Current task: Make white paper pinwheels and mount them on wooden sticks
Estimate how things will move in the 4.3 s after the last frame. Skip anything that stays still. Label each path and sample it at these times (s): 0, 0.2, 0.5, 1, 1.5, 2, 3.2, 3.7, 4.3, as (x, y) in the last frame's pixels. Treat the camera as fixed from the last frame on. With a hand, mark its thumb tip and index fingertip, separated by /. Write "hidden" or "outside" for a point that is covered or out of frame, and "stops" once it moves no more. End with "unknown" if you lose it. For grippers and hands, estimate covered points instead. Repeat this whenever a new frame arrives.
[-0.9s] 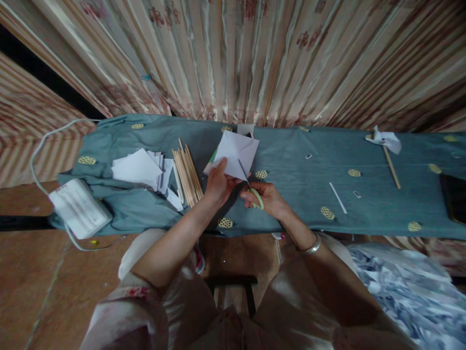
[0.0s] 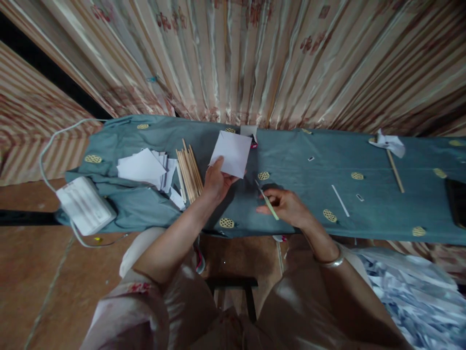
white paper square with diagonal cuts: (231, 154) (238, 161) (249, 175) (255, 184) (257, 184) (256, 183) (257, 182) (258, 183) (254, 184)
green-handled scissors: (265, 198) (283, 187) (291, 179) (300, 181) (307, 182) stops
left hand: (222, 157)/(230, 153) (229, 163)/(235, 159) (241, 175)/(248, 172) (266, 213)/(273, 220) (254, 201)/(258, 191) (253, 203)/(258, 194) (249, 196)/(258, 189) (249, 196)/(257, 188) (242, 198)/(247, 191)
right hand: (255, 210)/(260, 201) (277, 194)/(283, 186) (291, 188)/(300, 177) (306, 189)/(309, 185) (271, 179)/(281, 165) (262, 178)/(269, 163) (267, 203)/(255, 201) (273, 200)/(261, 197) (259, 188)/(253, 177)

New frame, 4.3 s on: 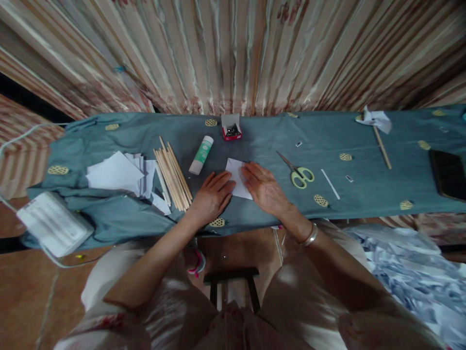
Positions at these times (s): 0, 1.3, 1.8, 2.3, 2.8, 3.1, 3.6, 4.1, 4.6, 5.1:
green and white glue stick: (202, 153) (202, 153) (202, 153) (203, 151) (251, 165) (274, 150) (263, 155) (257, 158) (250, 158) (246, 159)
white glue stick cap: (195, 168) (195, 168) (195, 168) (194, 163) (232, 183) (227, 184) (218, 177) (212, 172) stops
left hand: (230, 194)/(236, 187) (230, 178)/(238, 172) (227, 172)/(230, 165) (198, 165)/(197, 151) (240, 176)/(244, 171) (231, 174)/(235, 171) (224, 176)/(229, 167) (239, 196)/(242, 186) (242, 199)/(246, 184) (244, 203)/(246, 188)
right hand: (247, 182)/(240, 170) (249, 183)/(236, 172) (247, 183)/(236, 173) (251, 171)/(248, 155) (245, 176)/(238, 170) (266, 152)/(258, 159) (250, 164)/(253, 166) (245, 171)/(251, 169) (239, 171)/(247, 169) (237, 171)/(246, 170)

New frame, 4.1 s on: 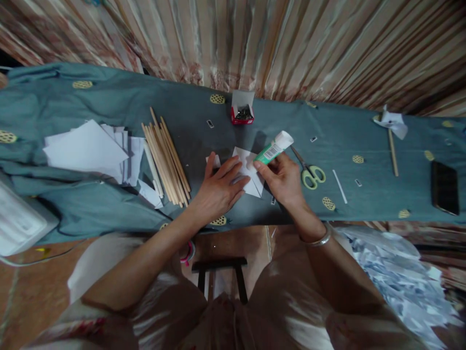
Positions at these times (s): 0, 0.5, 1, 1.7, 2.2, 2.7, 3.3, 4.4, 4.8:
green and white glue stick: (272, 151) (264, 150) (259, 150) (256, 152) (256, 156) (264, 154) (268, 152) (261, 149) (265, 151)
left hand: (243, 192)/(247, 181) (246, 195)/(252, 179) (248, 200)/(251, 182) stops
right hand: (255, 163)/(260, 162) (248, 164)/(256, 162) (247, 164)/(255, 163) (243, 167)/(252, 166) (243, 173)/(251, 169) (250, 170)/(257, 167) (252, 167)/(260, 164) stops

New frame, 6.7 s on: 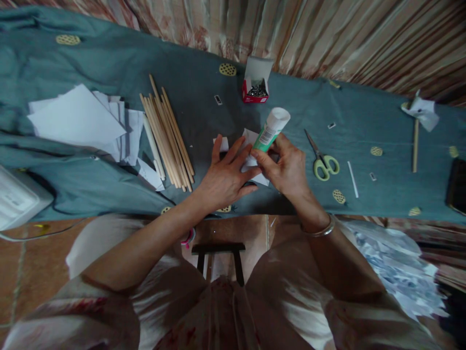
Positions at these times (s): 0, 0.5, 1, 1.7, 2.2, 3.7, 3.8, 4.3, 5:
white paper square with diagonal cuts: (253, 158) (256, 157) (264, 157) (276, 160) (276, 160) (276, 160) (276, 160) (273, 156) (271, 164)
green and white glue stick: (270, 132) (276, 129) (315, 127) (298, 129) (282, 134) (258, 139) (243, 129) (228, 124) (228, 124)
white glue stick cap: (223, 144) (222, 144) (221, 144) (222, 143) (231, 146) (227, 150) (217, 141) (205, 133) (205, 133)
left hand: (254, 189)/(260, 171) (254, 189)/(260, 170) (254, 188)/(258, 171) (223, 150)/(224, 136) (235, 156)/(235, 138) (239, 154)/(235, 139) (229, 144)/(226, 132) (249, 175)/(252, 156) (257, 190)/(257, 188)
right hand: (252, 150)/(260, 150) (257, 146)/(264, 146) (292, 138)/(290, 142) (296, 129)/(289, 139) (282, 135)/(272, 139) (260, 145)/(254, 146) (273, 138)/(267, 134) (281, 161)/(265, 153) (283, 184)/(269, 183)

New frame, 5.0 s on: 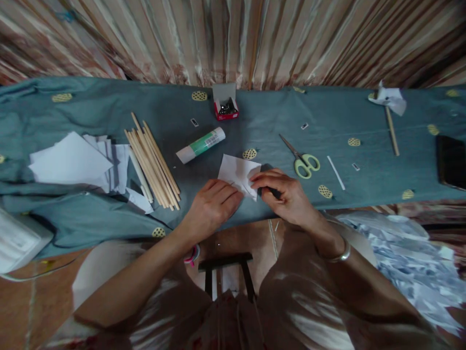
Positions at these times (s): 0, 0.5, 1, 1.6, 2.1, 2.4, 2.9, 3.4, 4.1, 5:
white paper square with diagonal cuts: (239, 176) (238, 180) (235, 180) (235, 180) (234, 179) (234, 179) (234, 179) (235, 181) (228, 178) (240, 190)
left hand: (240, 199)/(241, 197) (239, 205)/(243, 201) (238, 204)/(241, 201) (238, 202)/(240, 199) (238, 202)/(239, 198) (238, 201)/(239, 198) (238, 201)/(239, 200) (238, 200)/(237, 200) (236, 203)/(235, 195) (234, 209)/(236, 208)
right hand: (264, 190)/(250, 191) (248, 197)/(245, 198) (244, 192)/(243, 194) (246, 198)/(243, 195) (246, 196)/(240, 193) (246, 196)/(240, 192) (249, 198)/(236, 189) (256, 191)/(241, 181) (259, 186)/(247, 183) (252, 206)/(247, 203)

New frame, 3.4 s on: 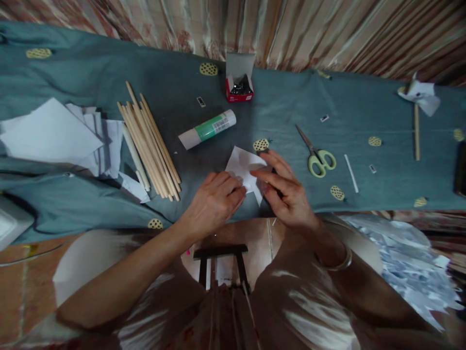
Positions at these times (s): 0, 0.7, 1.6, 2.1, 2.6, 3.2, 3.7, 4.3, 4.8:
white paper square with diagonal cuts: (246, 174) (238, 169) (249, 182) stops
left hand: (244, 195)/(242, 195) (242, 198)/(241, 189) (239, 205)/(241, 203) (241, 205)/(240, 203) (242, 210)/(255, 203) (244, 209)/(251, 204) (246, 208)/(250, 205) stops
right hand: (264, 186)/(249, 174) (269, 181)/(255, 176) (259, 202)/(254, 199) (259, 194)/(259, 197) (254, 189)/(252, 194) (256, 193)/(254, 194) (255, 193)/(251, 191) stops

